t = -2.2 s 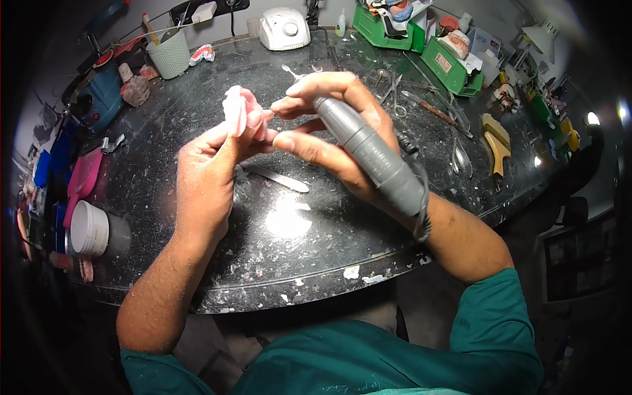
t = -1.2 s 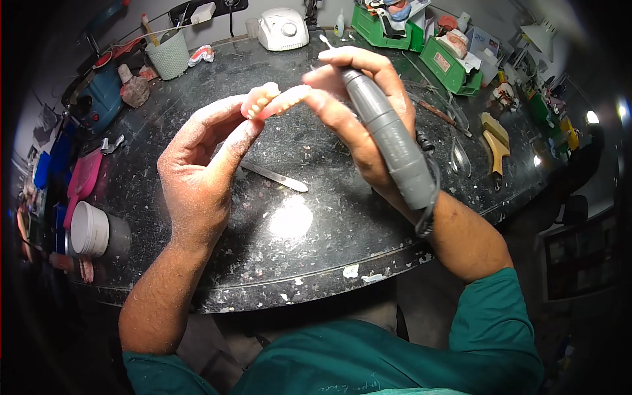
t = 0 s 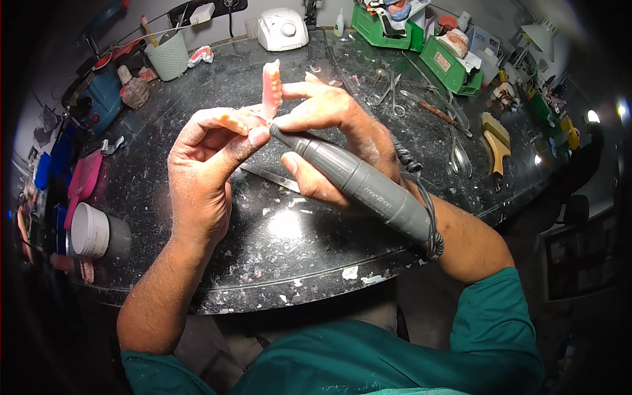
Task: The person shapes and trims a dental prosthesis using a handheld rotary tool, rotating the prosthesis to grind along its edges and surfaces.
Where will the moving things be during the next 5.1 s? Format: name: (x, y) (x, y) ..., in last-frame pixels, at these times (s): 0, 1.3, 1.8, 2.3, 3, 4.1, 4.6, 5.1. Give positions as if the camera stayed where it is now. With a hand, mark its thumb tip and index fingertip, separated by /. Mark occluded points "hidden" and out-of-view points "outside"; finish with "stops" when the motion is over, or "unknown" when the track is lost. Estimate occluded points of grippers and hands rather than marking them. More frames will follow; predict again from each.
pink denture: (259, 113) (257, 114) (260, 115) (269, 116) (283, 108) (272, 101) stops
gray rotary handpiece: (354, 178) (352, 184) (351, 192) (381, 146) (405, 152) (359, 173) (359, 177) (356, 183)
left hand: (257, 138)/(242, 122) (254, 141)/(246, 128) (253, 144)/(247, 130) (261, 142)/(258, 126) (247, 128)/(247, 116) (239, 125)/(236, 115) (233, 124)/(230, 117) (230, 123)/(232, 117)
right hand: (292, 159)/(287, 119) (290, 164)/(286, 126) (292, 168)/(285, 132) (301, 119)/(316, 74) (325, 114)/(330, 70) (295, 156)/(292, 123) (296, 158)/(293, 126) (294, 160)/(289, 128)

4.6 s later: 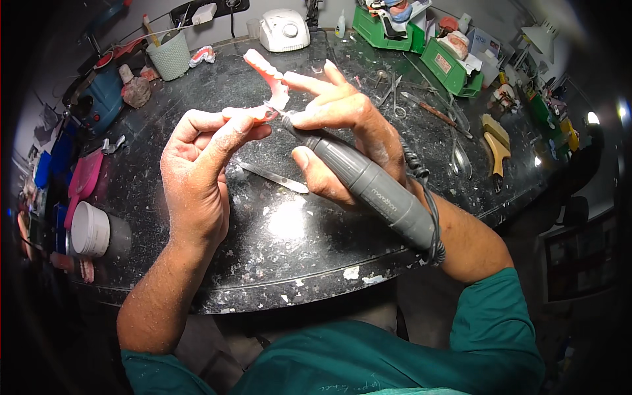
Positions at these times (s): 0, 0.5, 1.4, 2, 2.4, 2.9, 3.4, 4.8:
gray rotary handpiece: (361, 178) (358, 184) (352, 185) (352, 183) (355, 187) (359, 187) (352, 191) (353, 192)
left hand: (236, 124)/(233, 116) (233, 122)/(235, 116) (230, 121)/(239, 119) (233, 123)/(240, 117) (240, 126)/(242, 117) (246, 130)/(238, 120) (254, 139)/(238, 127) (257, 141)/(239, 129)
right hand: (299, 158)/(296, 126) (297, 160)/(292, 129) (297, 161)/(292, 134) (295, 160)/(290, 134) (295, 162)/(289, 135) (305, 159)/(292, 132) (297, 164)/(292, 143) (294, 172)/(284, 142)

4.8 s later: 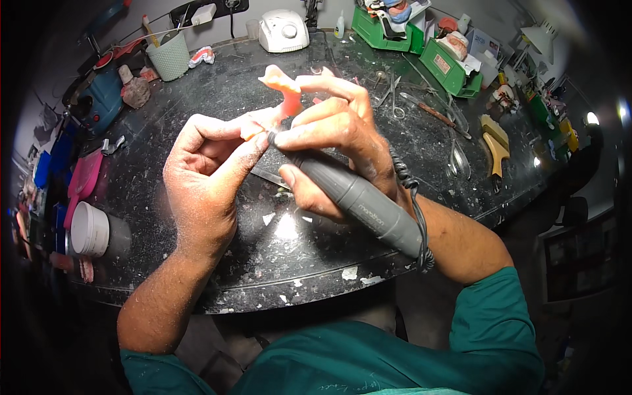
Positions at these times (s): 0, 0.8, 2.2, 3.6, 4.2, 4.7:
pink denture: (281, 107) hidden (284, 108) (286, 110) (278, 118) (277, 125)
gray rotary handpiece: (352, 193) (358, 190) (361, 188) (372, 169) (353, 168) (360, 168)
right hand: (292, 172)/(282, 143) (301, 162)/(290, 138) (298, 163)/(289, 132) (294, 193)/(315, 103) (293, 142)/(296, 109) (294, 140)/(293, 108)

